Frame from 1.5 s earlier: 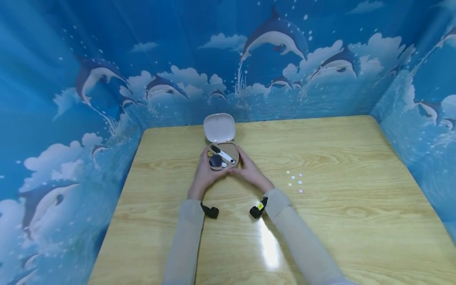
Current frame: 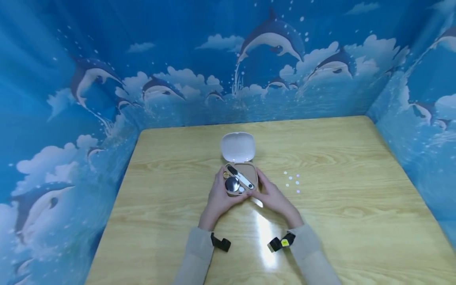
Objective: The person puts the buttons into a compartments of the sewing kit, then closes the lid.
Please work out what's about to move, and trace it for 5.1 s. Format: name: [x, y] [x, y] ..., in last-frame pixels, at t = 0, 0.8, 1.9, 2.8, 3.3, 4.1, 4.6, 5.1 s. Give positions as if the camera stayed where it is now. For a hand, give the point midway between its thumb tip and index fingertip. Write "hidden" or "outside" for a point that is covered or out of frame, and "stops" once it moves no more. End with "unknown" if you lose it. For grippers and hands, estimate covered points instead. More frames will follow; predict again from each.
right hand: [252, 179] [293, 163] [291, 164] [286, 172] stops

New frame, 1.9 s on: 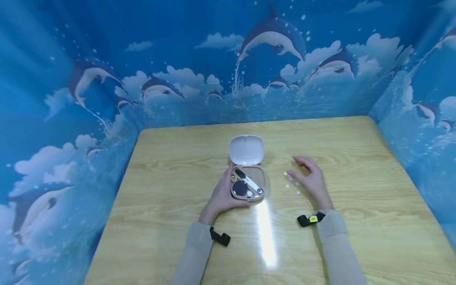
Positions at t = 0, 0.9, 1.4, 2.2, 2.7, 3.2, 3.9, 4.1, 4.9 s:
right hand: [291, 165] [286, 172] stops

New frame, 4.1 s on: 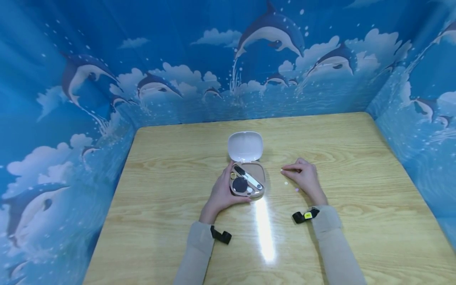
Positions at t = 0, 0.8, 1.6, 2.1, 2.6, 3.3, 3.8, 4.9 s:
small pale yellow button: [281, 169] [283, 169] [284, 168] [282, 159] [269, 159] [255, 166] stops
right hand: [282, 171] [284, 171] [285, 168] [284, 160] [271, 159] [255, 167] [253, 167] [269, 164]

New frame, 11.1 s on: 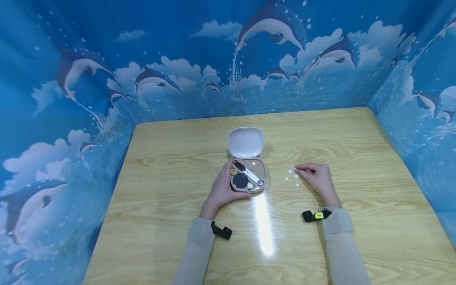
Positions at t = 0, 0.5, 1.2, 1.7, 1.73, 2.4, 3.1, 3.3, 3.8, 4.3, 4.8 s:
small pale pink button: [294, 169] [294, 168] [293, 169] [292, 170] [292, 170] [291, 160] [269, 159] [262, 160] [249, 162] stops
right hand: [295, 169] [295, 170] [293, 170] [293, 170] [293, 170] [292, 161] [270, 159] [263, 160] [250, 162] stops

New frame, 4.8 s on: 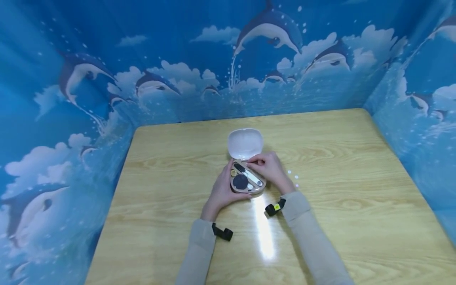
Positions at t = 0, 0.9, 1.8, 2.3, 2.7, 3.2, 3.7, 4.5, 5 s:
small white button: [289, 172] [289, 172] [289, 172] [289, 172] [289, 172] [288, 171] [288, 170] [291, 168] [287, 162]
right hand: [247, 164] [277, 154] [297, 168] [295, 172] [290, 172] [289, 172] [290, 172] [291, 168] [289, 161]

